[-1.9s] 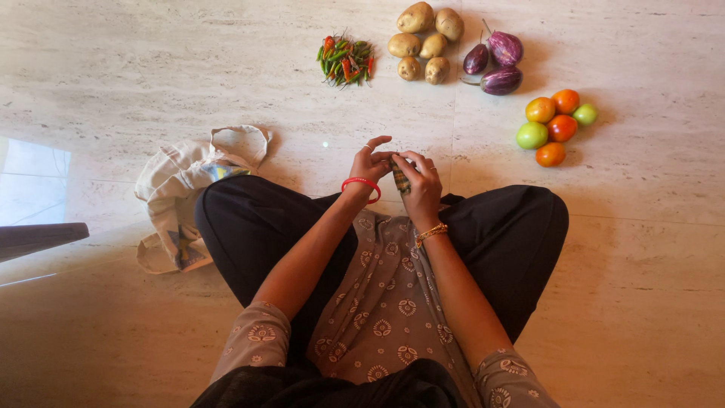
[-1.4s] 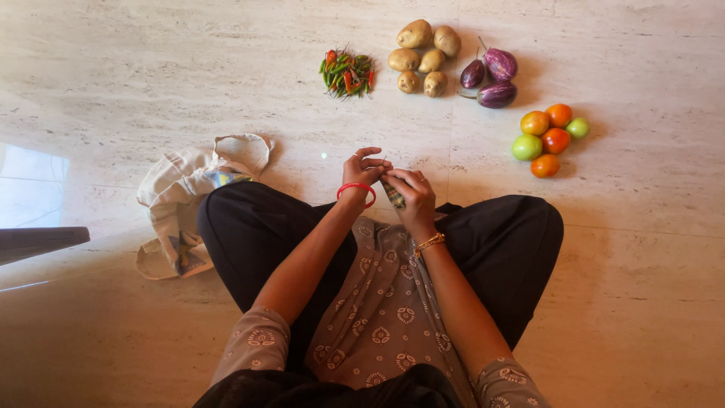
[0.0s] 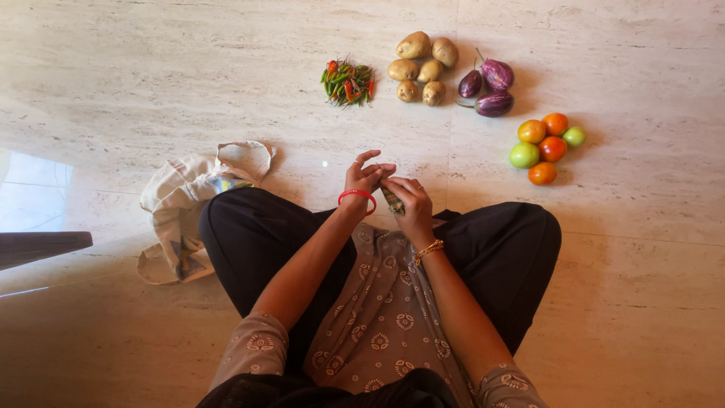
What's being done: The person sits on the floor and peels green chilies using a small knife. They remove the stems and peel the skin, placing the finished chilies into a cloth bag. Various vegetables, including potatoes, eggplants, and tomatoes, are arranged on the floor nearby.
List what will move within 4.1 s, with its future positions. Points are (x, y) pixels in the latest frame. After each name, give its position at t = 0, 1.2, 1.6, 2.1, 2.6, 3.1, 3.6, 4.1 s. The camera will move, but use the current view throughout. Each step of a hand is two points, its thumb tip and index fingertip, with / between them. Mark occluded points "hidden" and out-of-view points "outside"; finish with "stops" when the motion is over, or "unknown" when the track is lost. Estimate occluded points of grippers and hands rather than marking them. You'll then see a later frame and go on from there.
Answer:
small green-brown patterned bundle: (393, 199) (391, 201) (394, 200) (401, 197) (406, 192) (390, 197) (386, 204) (399, 195)
left hand: (379, 171)/(378, 153) (378, 175)/(383, 159) (385, 178)/(387, 162) (390, 183)/(392, 166) (387, 191)/(393, 171) (381, 182)/(387, 164) (377, 175)/(379, 163) (382, 177)/(385, 163)
right hand: (390, 198)/(384, 180) (389, 198)/(385, 183) (394, 199)/(387, 182) (400, 195)/(394, 174) (407, 195)/(401, 175) (391, 199)/(386, 173) (384, 200)/(378, 185) (397, 196)/(393, 175)

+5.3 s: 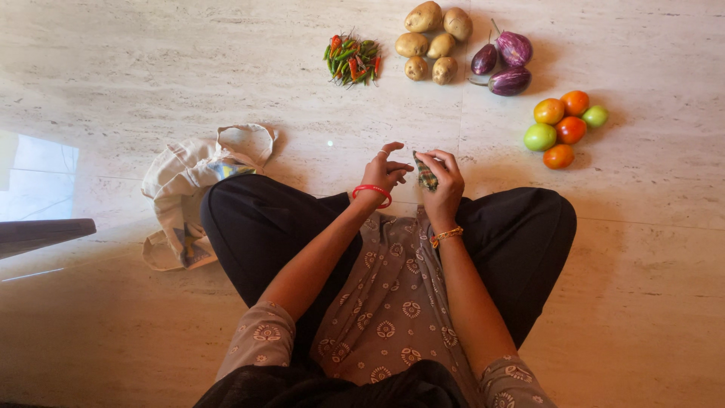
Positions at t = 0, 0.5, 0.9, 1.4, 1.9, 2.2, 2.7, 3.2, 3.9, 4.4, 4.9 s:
small green-brown patterned bundle: (426, 175) (421, 178) (414, 181) (410, 186) (412, 182) (401, 190) (415, 179) (400, 189) (418, 171) (402, 183) (409, 183)
left hand: (402, 171)/(401, 146) (401, 169)/(398, 156) (398, 161)/(397, 158) (393, 157)/(394, 150) (393, 156)/(393, 148) (390, 157)/(390, 149) (391, 156)/(395, 150) (388, 160)/(392, 146) (400, 170)/(400, 149) (386, 161)/(391, 143) (373, 107)/(370, 103)
right hand: (421, 176)/(418, 154) (416, 177)/(412, 159) (410, 183)/(406, 161) (406, 182)/(401, 165) (409, 183)/(404, 161) (399, 189)/(393, 170) (409, 181)/(409, 157) (398, 185)/(392, 168) (420, 172)/(412, 152) (401, 182)/(395, 162) (407, 181)/(403, 164)

